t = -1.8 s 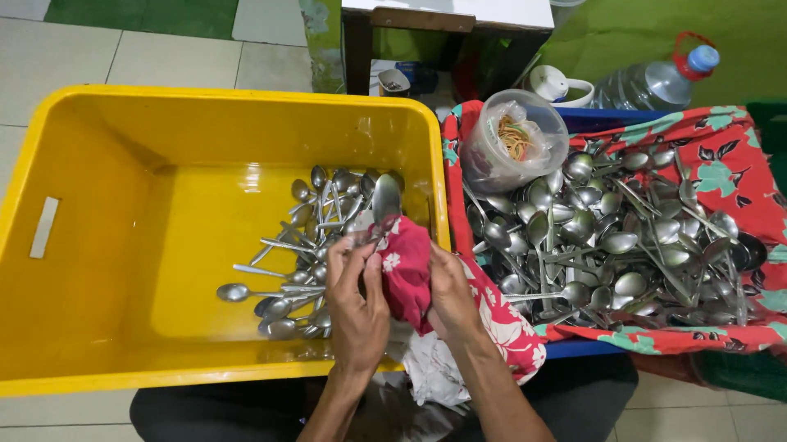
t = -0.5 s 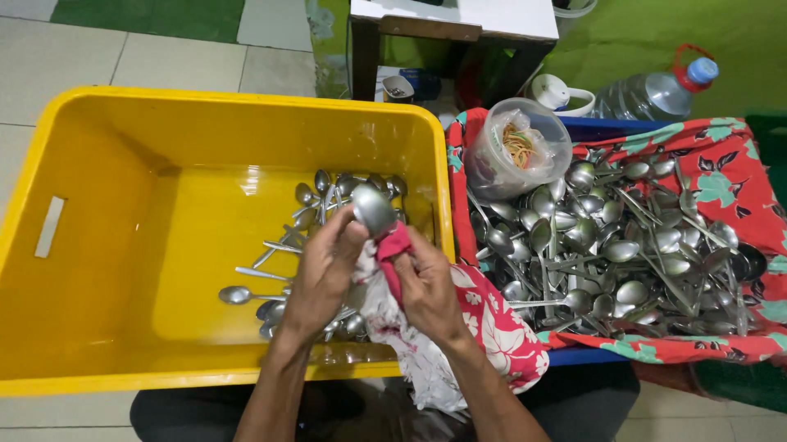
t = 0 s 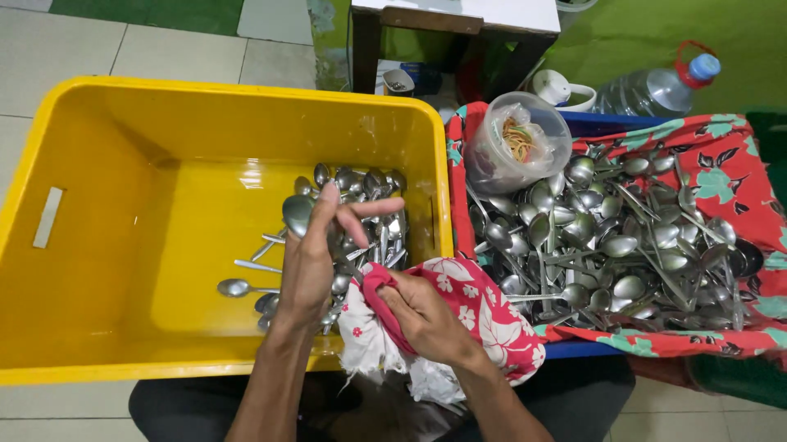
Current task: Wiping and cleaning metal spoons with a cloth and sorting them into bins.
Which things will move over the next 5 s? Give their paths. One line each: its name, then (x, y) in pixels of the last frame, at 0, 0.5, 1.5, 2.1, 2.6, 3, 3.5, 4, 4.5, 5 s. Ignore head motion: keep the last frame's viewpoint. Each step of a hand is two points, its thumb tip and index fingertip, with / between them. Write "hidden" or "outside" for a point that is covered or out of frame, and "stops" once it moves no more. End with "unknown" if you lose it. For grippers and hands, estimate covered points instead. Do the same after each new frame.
pink and white floral cloth: (443, 319) (460, 323) (449, 306) (456, 326) (450, 320) (456, 331) (461, 314) (452, 321) (453, 297) (505, 318)
metal spoon: (332, 248) (344, 229) (387, 258) (372, 272) (378, 248) (350, 258) (319, 259) hidden hidden hidden
left hand: (329, 190)/(356, 252) (358, 227)/(396, 215) (381, 303)/(394, 316) (367, 297)/(376, 306) (378, 278)/(389, 298) (335, 212)/(370, 205) (272, 188)/(299, 166) (458, 106)/(492, 53) (349, 296)/(382, 298) (470, 335)/(473, 293)
right hand: (380, 294)/(373, 307) (380, 284)/(370, 295) (421, 210)/(410, 207) (374, 242)/(376, 233) (370, 235)/(366, 237) (338, 261)/(346, 288) (350, 274)/(336, 233) (512, 273)/(491, 237) (562, 221)/(543, 230) (581, 288)/(563, 265)

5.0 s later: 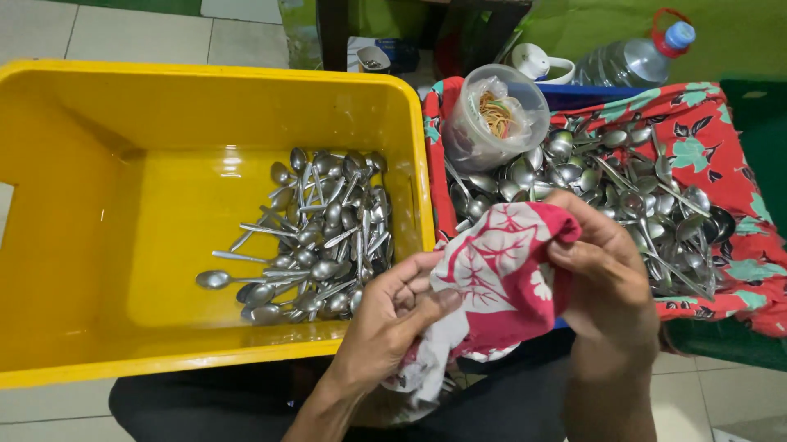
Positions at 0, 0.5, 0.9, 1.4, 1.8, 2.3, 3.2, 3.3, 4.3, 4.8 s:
pink and white floral cloth: (486, 285) (500, 267) (524, 282) (422, 261) (425, 258) (426, 264) (428, 278) (430, 283) (436, 291) (434, 293)
metal spoon: hidden hidden hidden hidden hidden hidden (282, 202) (292, 204) (330, 218) (324, 219)
left hand: (451, 303)/(454, 263) (519, 308)/(528, 286) (537, 395)/(506, 307) (345, 275)/(339, 270) (326, 237)/(318, 242) (345, 249)/(328, 245) (289, 219)/(282, 221) (295, 224)/(282, 220) (319, 238)/(336, 252) (302, 245)/(323, 253)
right hand: (560, 251)/(542, 229) (532, 315)/(526, 267) (574, 221)/(573, 207) (418, 136)/(417, 121) (415, 135)/(410, 125) (413, 139)/(420, 120) (396, 147)/(399, 131) (388, 156)/(391, 139) (342, 206)/(338, 200) (365, 162)/(368, 154)

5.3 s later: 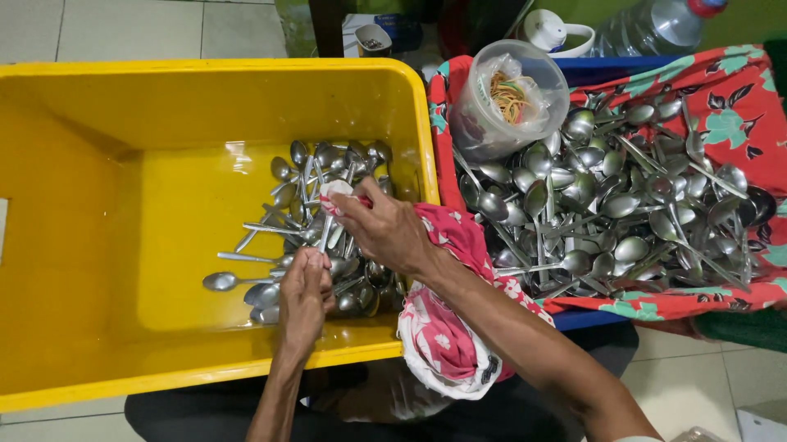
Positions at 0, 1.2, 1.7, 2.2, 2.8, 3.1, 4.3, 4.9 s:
pink and white floral cloth: (455, 307) (438, 303) (447, 302) (437, 302) (425, 302) (427, 302) (450, 316) (447, 315)
metal spoon: (326, 230) (340, 234) (329, 209) (274, 196) (347, 192) (349, 195) (307, 233) (296, 231)
left hand: (314, 256)/(332, 267) (325, 260)/(339, 268) (317, 262)/(333, 268) (294, 258)/(310, 259) (346, 259)/(360, 258) (367, 262)/(373, 276) (257, 179)/(293, 196) (232, 164)/(279, 165)
right hand: (342, 215)/(332, 200) (358, 186)/(352, 177) (325, 248)/(313, 234) (367, 186)/(372, 214) (375, 194)/(367, 177) (358, 206)/(349, 192) (315, 248)/(306, 251) (330, 254)/(328, 263)

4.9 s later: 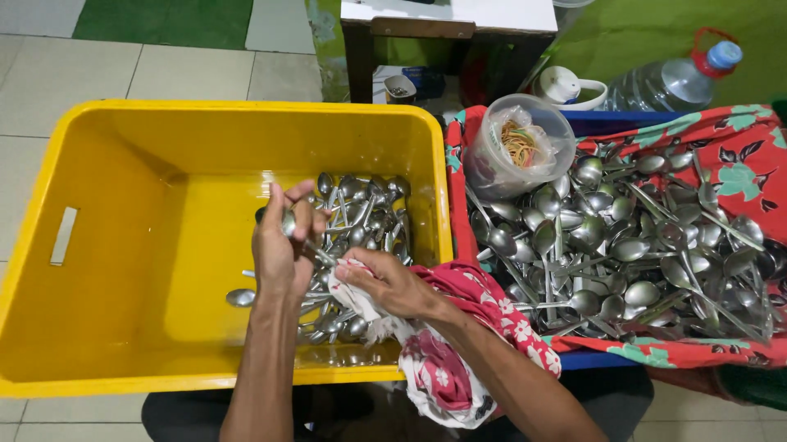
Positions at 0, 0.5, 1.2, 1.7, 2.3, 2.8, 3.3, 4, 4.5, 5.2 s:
pink and white floral cloth: (453, 338) (446, 332) (440, 326) (451, 332) (441, 337) (444, 340) (443, 337) (451, 335) (460, 365) (404, 351)
metal spoon: (316, 249) (315, 231) (334, 248) (357, 248) (386, 257) (331, 279) (344, 259) (336, 279) hidden hidden
left hand: (266, 187)/(306, 189) (314, 237)/(336, 229) (333, 269)/(341, 257) (351, 265)/(362, 247) (376, 281)/(342, 248) (306, 203)/(334, 189) (313, 200)/(364, 179) (286, 173)/(318, 205) (493, 228)/(521, 173) (303, 333)/(336, 326)
right hand: (345, 272)/(343, 281) (390, 224)/(371, 204) (394, 208)/(396, 196) (363, 222)/(363, 224) (378, 228)/(369, 229) (407, 243)/(383, 238) (350, 255)/(336, 216) (377, 337)/(371, 323) outside (498, 287)/(502, 240)

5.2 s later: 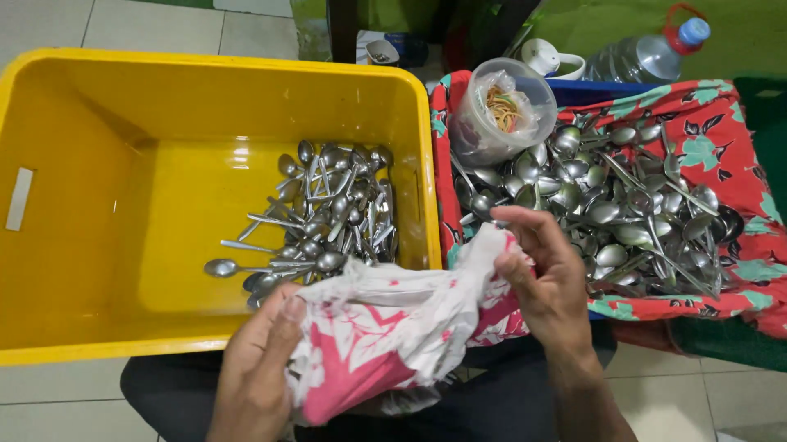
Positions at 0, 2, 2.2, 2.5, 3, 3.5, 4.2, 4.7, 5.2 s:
pink and white floral cloth: (400, 325) (568, 377) (575, 332) (484, 256) (490, 254) (494, 263) (495, 270) (501, 267) (484, 272)
metal spoon: hidden hidden hidden hidden hidden (315, 233) (331, 223) (335, 226) (333, 211)
left hand: (295, 310)/(328, 303) (495, 404)/(518, 346) (557, 383)/(558, 348) (470, 361)/(455, 327) (346, 234)/(332, 234) (312, 248)/(306, 252) (318, 255)/(325, 257) (314, 266)/(324, 268) (316, 253)/(326, 254)

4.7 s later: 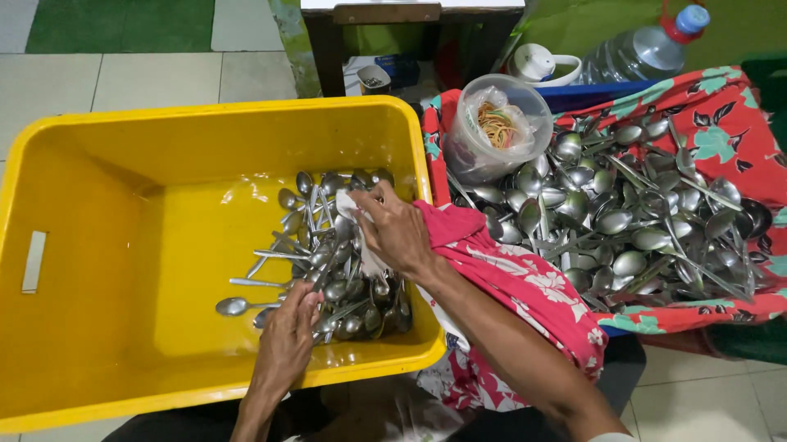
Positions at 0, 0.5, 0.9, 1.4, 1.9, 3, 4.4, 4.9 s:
pink and white floral cloth: (504, 289) (486, 296) (488, 294) (484, 296) (479, 300) (495, 314) (487, 303) (487, 307)
metal spoon: (333, 258) (330, 242) (322, 264) (327, 244) (318, 226) (384, 218) (302, 259) (285, 257)
left hand: (314, 300)/(324, 300) (315, 287)/(326, 287) (308, 298)/(318, 297) (310, 284)/(324, 287) (320, 280)/(338, 279) (396, 307)/(398, 293) (236, 188)/(273, 204) (184, 180)/(237, 181)
right hand: (354, 214)/(349, 196) (332, 277)/(313, 256) (353, 218)/(341, 201) (337, 259)/(321, 237) (368, 220)/(375, 211) (380, 208)/(370, 216) (335, 284)/(348, 300) (326, 286)/(336, 305)

